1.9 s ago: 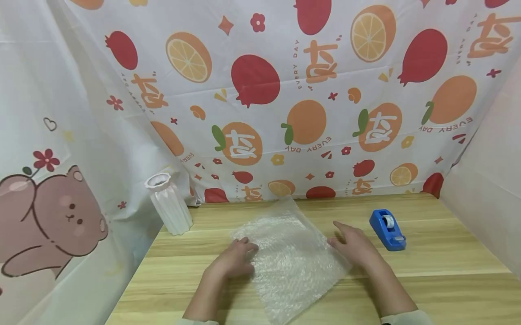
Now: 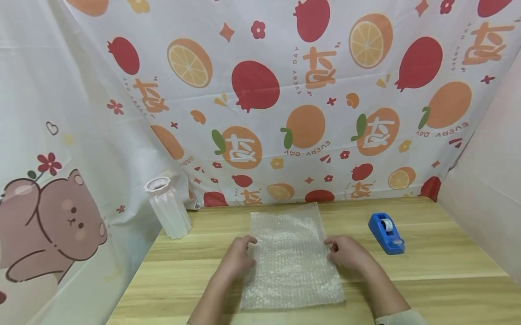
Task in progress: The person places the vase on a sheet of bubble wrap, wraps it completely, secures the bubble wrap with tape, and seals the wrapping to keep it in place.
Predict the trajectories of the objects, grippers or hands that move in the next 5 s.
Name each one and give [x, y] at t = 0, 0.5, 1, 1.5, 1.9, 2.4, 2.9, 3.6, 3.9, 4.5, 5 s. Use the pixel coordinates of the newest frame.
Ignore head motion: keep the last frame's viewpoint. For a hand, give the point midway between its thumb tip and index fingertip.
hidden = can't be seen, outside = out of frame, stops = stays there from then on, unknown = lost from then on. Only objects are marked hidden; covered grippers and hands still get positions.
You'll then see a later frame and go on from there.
clear bubble wrap sheet: [291, 258] [291, 256] [285, 252] [279, 244] stops
white ribbed vase: [169, 209] [169, 209] [169, 209] [169, 209] [169, 209] [170, 209] [168, 209] [172, 207] [194, 207] [239, 218] [265, 224]
left hand: [241, 255] [257, 267] [254, 268] [249, 258] [228, 220] [140, 186] [149, 192] [146, 192] [162, 193] [203, 204] [231, 210]
right hand: [312, 252] [300, 242] [294, 236] [294, 251] stops

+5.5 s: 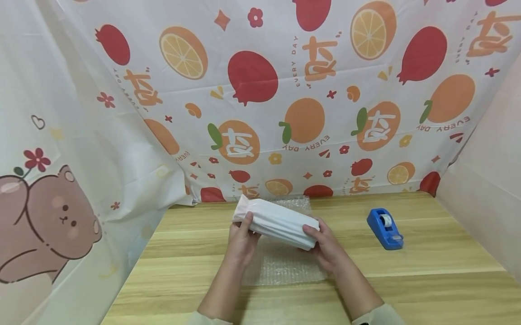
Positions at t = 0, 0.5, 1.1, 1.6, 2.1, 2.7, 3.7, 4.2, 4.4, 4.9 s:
white ribbed vase: [278, 223] [283, 225] [281, 232] [281, 233] [280, 236] stops
left hand: [238, 208] [240, 218] [238, 222] [239, 224] [238, 228] [239, 231] [239, 223] [266, 241] [268, 257] [269, 262]
right hand: [289, 222] [296, 220] [294, 224] [293, 226] [292, 228] [292, 232] [292, 231] [292, 230] [290, 228] [289, 272]

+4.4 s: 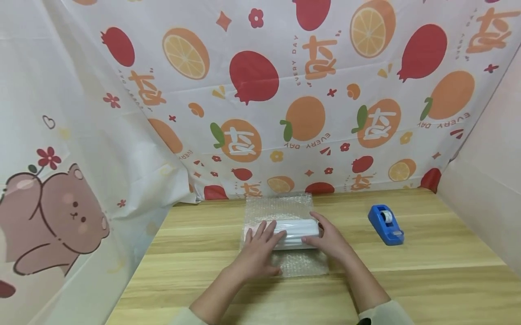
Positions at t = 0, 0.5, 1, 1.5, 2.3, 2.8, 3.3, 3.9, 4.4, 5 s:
left hand: [270, 253] [272, 258] [271, 259] [268, 255] [268, 241] [267, 245] stops
right hand: [292, 224] [291, 267] [304, 276] [300, 260] [297, 251] [297, 250] [302, 239] [286, 243] [271, 242] [269, 236]

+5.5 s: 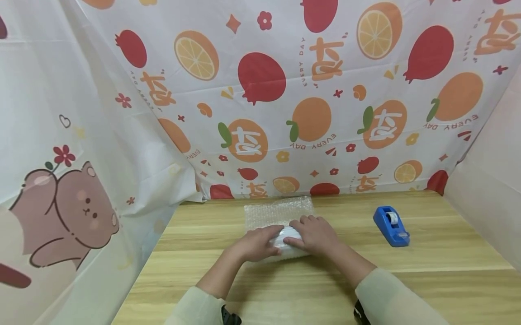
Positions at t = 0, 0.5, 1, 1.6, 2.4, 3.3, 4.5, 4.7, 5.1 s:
clear bubble wrap sheet: [281, 229] [283, 231] [284, 232] [286, 232] [287, 235] [287, 235] stops
left hand: [269, 240] [270, 240] [278, 240] [278, 236] [276, 230] [276, 229] [277, 232] [277, 232] [278, 228]

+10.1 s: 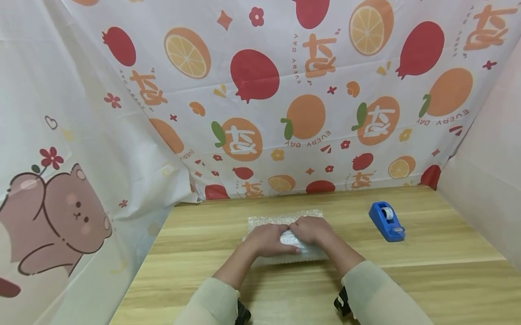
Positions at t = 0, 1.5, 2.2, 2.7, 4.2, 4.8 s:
right hand: [279, 230] [279, 228] [274, 229] [273, 244] stops

